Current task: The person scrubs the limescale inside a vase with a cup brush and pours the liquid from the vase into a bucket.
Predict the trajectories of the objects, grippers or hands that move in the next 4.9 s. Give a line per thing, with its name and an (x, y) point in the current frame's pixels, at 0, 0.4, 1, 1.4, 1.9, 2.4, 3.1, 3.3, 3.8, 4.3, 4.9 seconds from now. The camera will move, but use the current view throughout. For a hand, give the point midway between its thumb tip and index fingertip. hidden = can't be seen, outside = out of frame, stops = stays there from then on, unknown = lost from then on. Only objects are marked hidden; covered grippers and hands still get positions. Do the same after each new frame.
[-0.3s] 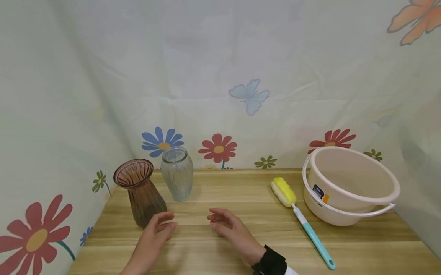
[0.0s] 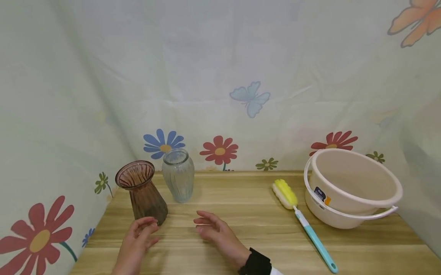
brown ribbed glass vase: (144, 196) (144, 196) (144, 196) (144, 196) (144, 196) (144, 196) (143, 196) (147, 198) (160, 204) (175, 208) (197, 211)
left hand: (159, 216) (141, 215) (142, 206) (145, 199) (152, 193) (154, 191) (153, 192) (159, 194) (172, 199) (188, 203) (209, 206)
right hand: (202, 216) (193, 215) (186, 212) (182, 210) (179, 208) (172, 214) (172, 215) (173, 215) (177, 216) (186, 219) (202, 221)

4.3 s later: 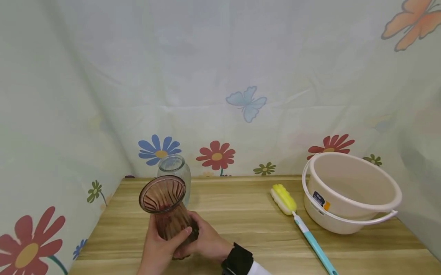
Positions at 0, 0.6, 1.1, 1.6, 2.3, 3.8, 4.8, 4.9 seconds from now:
brown ribbed glass vase: (171, 216) (194, 219) (222, 225) (243, 232) (246, 237) stops
left hand: (185, 210) (206, 213) (230, 219) (248, 224) (252, 229) (255, 236) stops
right hand: (182, 227) (199, 229) (223, 232) (242, 242) (247, 245) (248, 247) (287, 229) (292, 229)

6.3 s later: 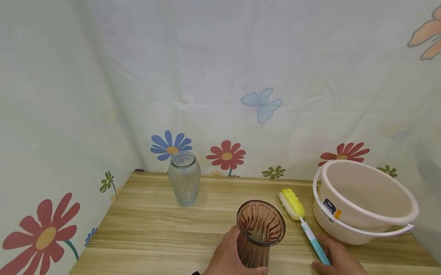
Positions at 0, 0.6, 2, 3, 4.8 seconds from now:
cup brush with yellow sponge and teal handle: (309, 231) (309, 228) (306, 205) (326, 210) (322, 220)
right hand: (313, 244) (319, 243) (328, 204) (373, 200) (415, 211)

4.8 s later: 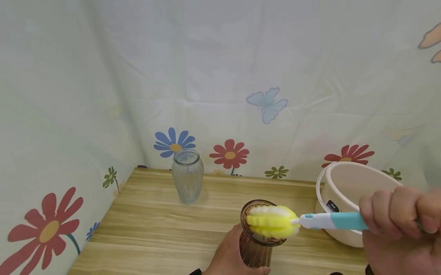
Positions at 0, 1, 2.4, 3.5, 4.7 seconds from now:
cup brush with yellow sponge and teal handle: (331, 221) (315, 219) (280, 216) (275, 218) (276, 220)
left hand: (265, 238) (265, 240) (268, 233) (255, 235) (258, 233)
right hand: (426, 214) (393, 200) (308, 186) (280, 196) (278, 196)

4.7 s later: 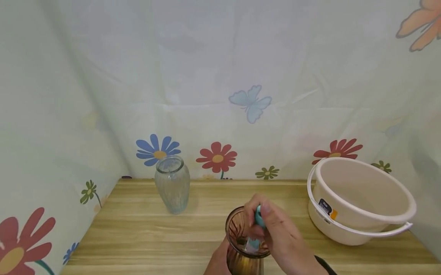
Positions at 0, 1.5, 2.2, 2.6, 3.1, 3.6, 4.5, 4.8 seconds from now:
cup brush with yellow sponge and teal handle: (255, 238) (264, 231) (258, 236) (253, 238) (252, 238) (257, 231) stops
right hand: (258, 210) (295, 207) (265, 214) (253, 218) (253, 218) (266, 206) (280, 201) (273, 202)

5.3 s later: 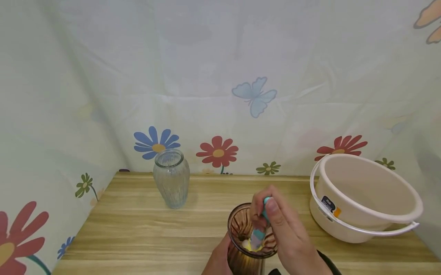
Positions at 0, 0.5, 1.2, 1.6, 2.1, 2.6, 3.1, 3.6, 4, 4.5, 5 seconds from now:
cup brush with yellow sponge and teal handle: (258, 235) (255, 237) (254, 236) (253, 236) (259, 234) (271, 227) (262, 232) (257, 237) (257, 237) (257, 236) (268, 227)
right hand: (265, 205) (256, 208) (248, 211) (245, 210) (260, 197) (289, 189) (266, 192) (250, 206) (247, 209) (254, 205) (284, 190)

